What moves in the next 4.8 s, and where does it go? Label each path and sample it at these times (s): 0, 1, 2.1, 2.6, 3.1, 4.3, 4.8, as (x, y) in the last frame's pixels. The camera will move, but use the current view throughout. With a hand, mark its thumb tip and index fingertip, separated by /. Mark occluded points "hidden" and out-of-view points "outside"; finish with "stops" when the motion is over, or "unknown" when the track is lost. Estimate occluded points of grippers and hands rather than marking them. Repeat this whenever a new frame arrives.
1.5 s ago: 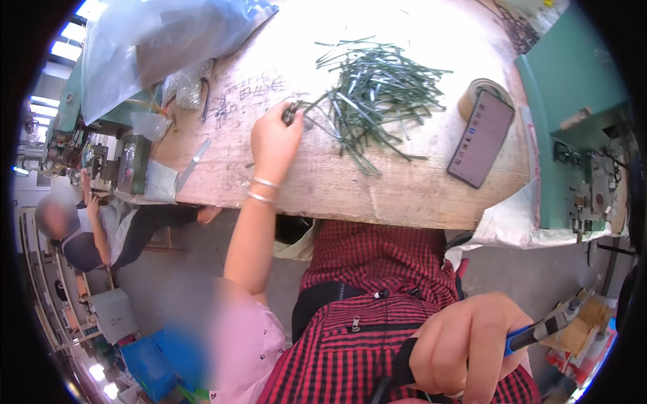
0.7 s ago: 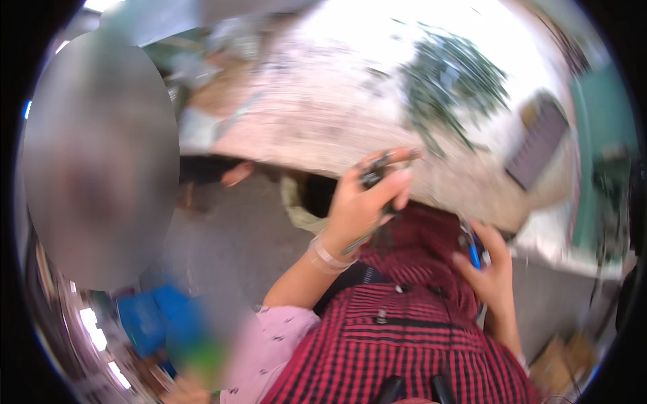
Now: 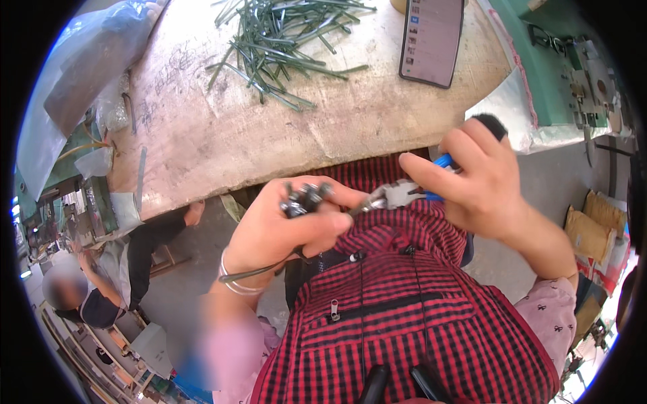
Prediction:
blue-handled pliers: (412, 190) (396, 198) (407, 209) (385, 181) (386, 185) (418, 198) (389, 198)
bundle of green metal-tipped strips: (303, 202) (290, 215) (211, 125) (271, 202) (274, 207) (236, 148) (235, 69)
left hand: (349, 222)/(362, 202) (333, 235)/(347, 216) (226, 124)/(221, 112) (310, 191)/(316, 157) (321, 213)/(328, 189) (285, 135)/(277, 122) (274, 42)/(268, 31)
right hand: (444, 188)/(407, 164) (434, 187)/(384, 168) (400, 239)/(386, 191) (401, 197)/(383, 151) (417, 194)/(376, 163) (413, 215)/(403, 181) (381, 211)/(369, 186)

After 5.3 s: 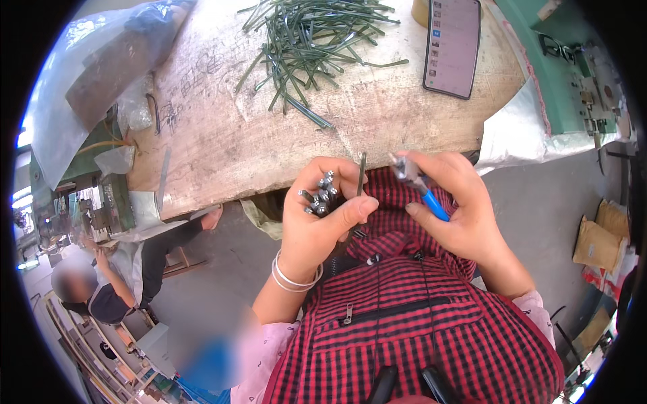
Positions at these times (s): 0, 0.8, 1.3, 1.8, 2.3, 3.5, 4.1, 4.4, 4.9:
blue-handled pliers: (422, 187) (413, 196) (420, 208) (457, 192) (428, 209) (423, 208) (420, 208) (464, 188) (443, 197)
bundle of green metal-tipped strips: (323, 200) (316, 204) (333, 228) (263, 183) (317, 91) (326, 223) (321, 223) (297, 167) (230, 167)
left hand: (369, 195)/(354, 174) (361, 225)/(362, 200) (363, 252)/(373, 232) (301, 172)/(297, 156) (322, 83)/(320, 70) (354, 247)/(371, 228) (357, 241)/(370, 218) (340, 158)/(335, 144) (252, 129)/(245, 116)
right hand: (418, 206)/(405, 159) (443, 203)/(407, 177) (447, 199)/(409, 194) (436, 213)/(426, 171) (446, 222)/(400, 190) (450, 183)/(409, 182) (443, 196)/(411, 177) (456, 201)/(449, 166) (425, 220)/(421, 180)

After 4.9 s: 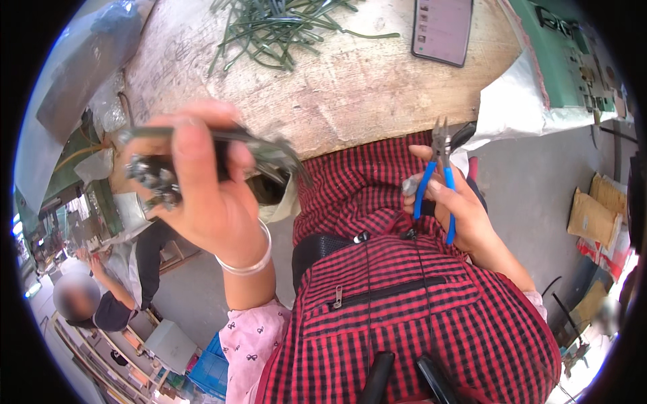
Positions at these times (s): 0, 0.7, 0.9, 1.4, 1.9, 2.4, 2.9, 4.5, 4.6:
blue-handled pliers: (438, 172) (400, 180) (413, 193) (418, 199) (423, 201) (430, 200) (417, 177) (415, 197) (415, 196)
bundle of green metal-tipped strips: (192, 164) (294, 198) (305, 208) (309, 215) (330, 224) (275, 51) (137, 148) (307, 207) (306, 208)
left hand: (211, 116)/(203, 102) (339, 203)/(346, 175) (346, 229)/(358, 206) (352, 238)/(364, 213) (362, 228)/(374, 203) (287, 54)/(298, 33) (181, 99)/(158, 81) (353, 236)/(363, 213) (352, 234)/(362, 212)
right hand: (420, 198)/(412, 153) (435, 191)/(396, 152) (446, 182)/(402, 168) (444, 186)/(410, 177) (439, 196)/(418, 170) (433, 218)/(421, 181) (416, 207)/(396, 173) (440, 184)/(403, 177) (441, 180)/(402, 173)

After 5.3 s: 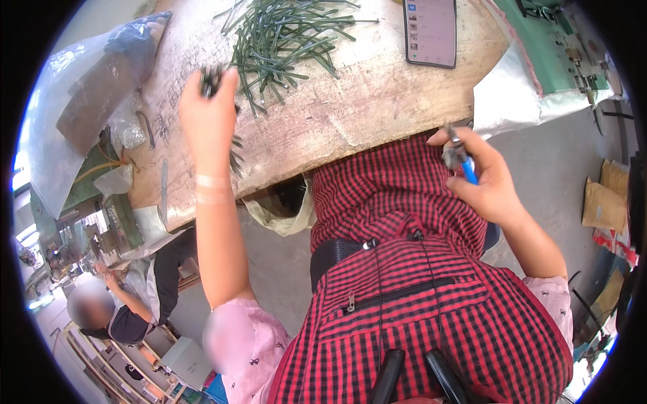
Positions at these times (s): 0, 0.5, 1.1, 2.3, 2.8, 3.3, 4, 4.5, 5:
blue-handled pliers: (461, 157) (422, 192) (412, 170) (425, 196) (431, 169) (414, 191) (403, 178) (414, 185) (419, 179)
bundle of green metal-tipped strips: (215, 93) (203, 124) (309, 199) (325, 211) (306, 74) (232, 163) (303, 198) (323, 205) (329, 202)
left hand: (235, 73)/(228, 79) (210, 86)/(207, 66) (344, 188)/(346, 163) (362, 224)/(372, 203) (309, 77)/(312, 61) (232, 114)/(237, 89) (342, 200)/(350, 180) (358, 222)/(366, 205) (365, 218)/(374, 198)
right hand: (454, 181)/(433, 138) (427, 212)/(410, 168) (432, 178)/(399, 140) (444, 186)/(416, 170) (429, 201)/(407, 159) (424, 210)/(408, 172) (434, 177)/(397, 155) (440, 166)/(392, 161) (448, 169)/(408, 156)

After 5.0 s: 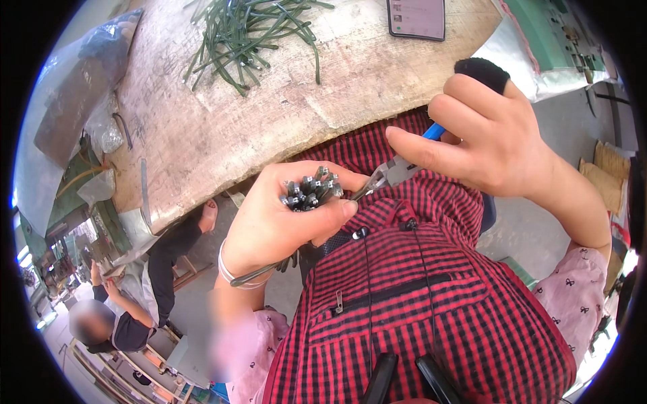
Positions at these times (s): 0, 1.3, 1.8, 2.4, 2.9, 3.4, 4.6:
blue-handled pliers: (412, 162) (431, 166) (410, 154) (385, 159) (408, 176) (409, 173) (402, 177)
bundle of green metal-tipped strips: (310, 192) (246, 75) (268, 168) (281, 190) (308, 206) (302, 204) (302, 203)
left hand: (352, 208)/(362, 185) (252, 65)/(242, 56) (303, 147)/(289, 102) (317, 184)/(328, 156) (350, 230)/(363, 206) (346, 222)/(357, 194) (336, 223)/(350, 197)
right hand: (445, 150)/(399, 136) (423, 192)/(404, 151) (408, 187)/(398, 135) (421, 168)/(374, 130) (434, 144)/(380, 150) (438, 158)/(388, 146) (429, 161)/(392, 154)

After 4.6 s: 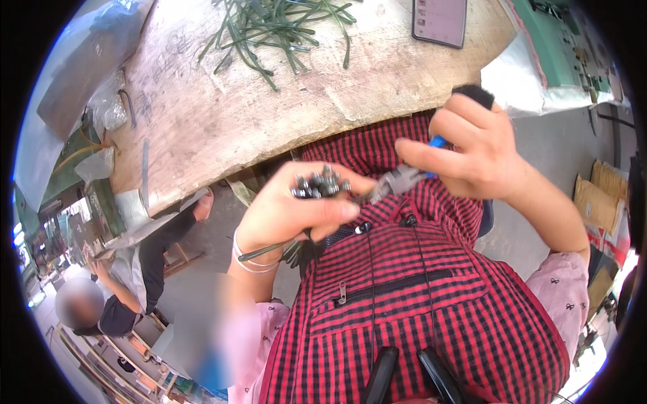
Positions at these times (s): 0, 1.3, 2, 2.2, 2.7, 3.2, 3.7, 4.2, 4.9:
blue-handled pliers: (417, 172) (434, 159) (401, 147) (402, 154) (420, 164) (420, 175) (420, 172) (423, 183) (428, 188)
green metal-tipped strip: hidden (234, 56) (319, 205) (311, 210) (296, 231) (302, 236) (307, 238) (324, 240) (226, 117)
green metal-tipped strip: (259, 69) (259, 69) (259, 69) (259, 69) (259, 69) (259, 69) (259, 69) (259, 69) (259, 119)
left hand: (352, 210)/(365, 187) (261, 57)/(263, 44) (347, 161)/(351, 130) (342, 167)/(348, 143) (355, 209)/(370, 187) (359, 215)/(373, 195) (362, 218)/(372, 193) (365, 208)/(379, 190) (240, 96)/(242, 82)
right hand: (442, 160)/(411, 149) (432, 177)/(401, 152) (419, 161)/(393, 116) (424, 164)/(392, 121) (443, 152)/(404, 136) (436, 167)/(401, 149) (443, 165)/(402, 147) (437, 175)/(408, 158) (424, 228)/(398, 174)

